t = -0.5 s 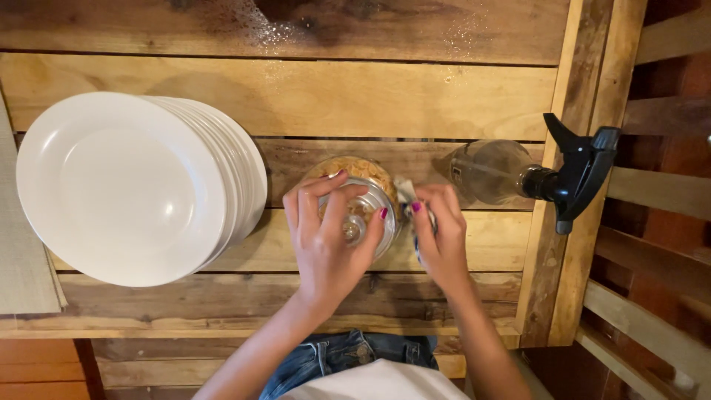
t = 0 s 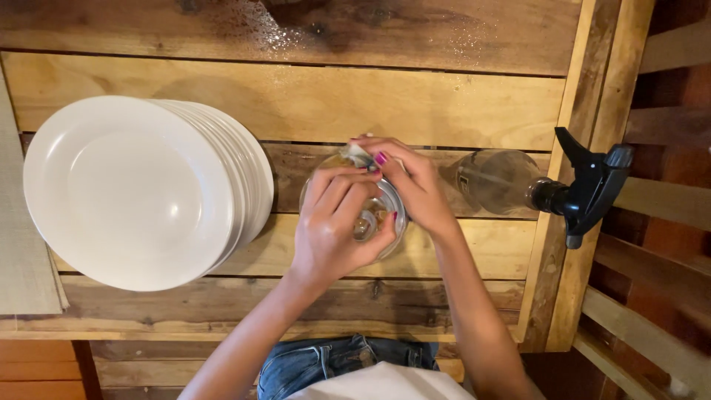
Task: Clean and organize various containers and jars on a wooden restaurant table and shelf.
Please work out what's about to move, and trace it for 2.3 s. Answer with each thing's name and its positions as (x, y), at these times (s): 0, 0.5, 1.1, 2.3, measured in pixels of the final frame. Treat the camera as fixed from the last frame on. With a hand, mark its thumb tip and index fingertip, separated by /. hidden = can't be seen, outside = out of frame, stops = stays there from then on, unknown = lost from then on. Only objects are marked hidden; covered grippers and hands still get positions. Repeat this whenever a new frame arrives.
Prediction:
grey patterned cleaning cloth: (364, 159) (375, 162) (379, 168) (416, 259)
left hand: (385, 214)/(375, 193) (393, 221)/(382, 196) (397, 233)/(387, 211) (317, 217)/(313, 210)
right hand: (380, 159)/(362, 152) (396, 162)/(375, 149) (395, 183)/(378, 175) (435, 226)/(422, 214)

